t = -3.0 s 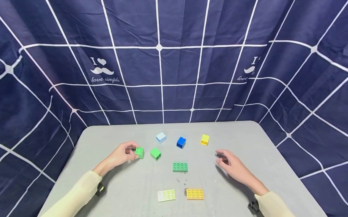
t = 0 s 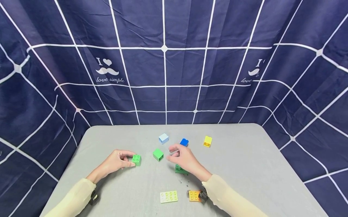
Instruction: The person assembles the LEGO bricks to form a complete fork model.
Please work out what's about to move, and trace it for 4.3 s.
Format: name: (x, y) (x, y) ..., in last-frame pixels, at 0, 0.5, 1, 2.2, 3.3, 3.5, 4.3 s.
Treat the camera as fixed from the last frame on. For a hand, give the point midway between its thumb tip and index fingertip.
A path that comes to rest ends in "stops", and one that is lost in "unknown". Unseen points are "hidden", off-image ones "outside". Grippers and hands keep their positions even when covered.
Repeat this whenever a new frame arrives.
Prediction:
green square brick: (158, 154) (158, 154) (158, 154) (157, 155) (146, 152) (143, 152) (138, 154)
right hand: (173, 154) (165, 155) (162, 156) (162, 155) (152, 153) (149, 154) (144, 155)

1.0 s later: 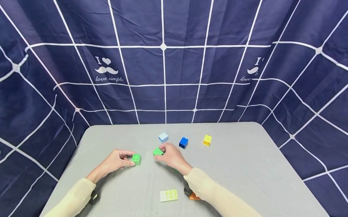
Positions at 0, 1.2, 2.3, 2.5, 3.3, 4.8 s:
green square brick: (158, 153) (157, 154) (146, 151) (143, 151) (138, 153) (134, 155)
right hand: (161, 155) (162, 154) (152, 152) (148, 153) (144, 154) (139, 157)

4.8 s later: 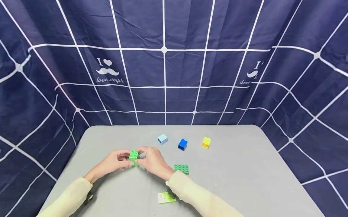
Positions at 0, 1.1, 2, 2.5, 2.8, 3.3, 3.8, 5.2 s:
pale lime flat plate: (167, 197) (167, 197) (167, 197) (167, 197) (167, 197) (167, 197) (167, 197) (170, 191)
orange-yellow flat plate: (196, 198) (196, 198) (196, 198) (196, 198) (196, 198) (196, 198) (196, 198) (193, 191)
left hand: (138, 162) (138, 162) (135, 162) (138, 183) (150, 188) (164, 197) (169, 202) (171, 196)
right hand: (139, 158) (140, 159) (148, 160) (163, 165) (174, 171) (186, 186) (205, 197) (198, 195)

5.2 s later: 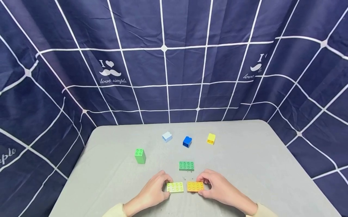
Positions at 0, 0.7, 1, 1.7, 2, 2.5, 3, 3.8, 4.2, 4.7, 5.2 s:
right hand: (203, 191) (200, 190) (199, 190) (199, 190) (198, 191) (199, 188) (203, 180) (221, 149) (222, 139) stops

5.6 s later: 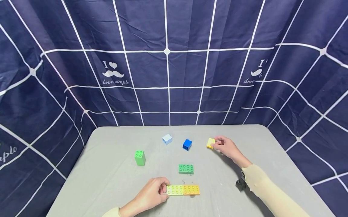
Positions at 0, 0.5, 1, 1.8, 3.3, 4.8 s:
yellow square brick: (211, 143) (211, 146) (210, 147) (211, 151) (204, 173) (198, 186)
right hand: (219, 144) (217, 149) (217, 150) (218, 153) (209, 173) (204, 190)

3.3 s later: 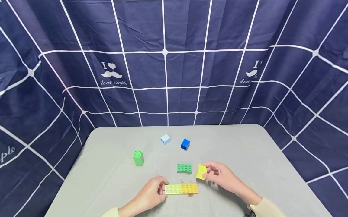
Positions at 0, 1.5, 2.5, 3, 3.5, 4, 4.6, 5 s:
yellow square brick: (202, 172) (196, 185) stops
right hand: (207, 173) (202, 189) (200, 190) (200, 191) (200, 191) (200, 191) (197, 192) (197, 187)

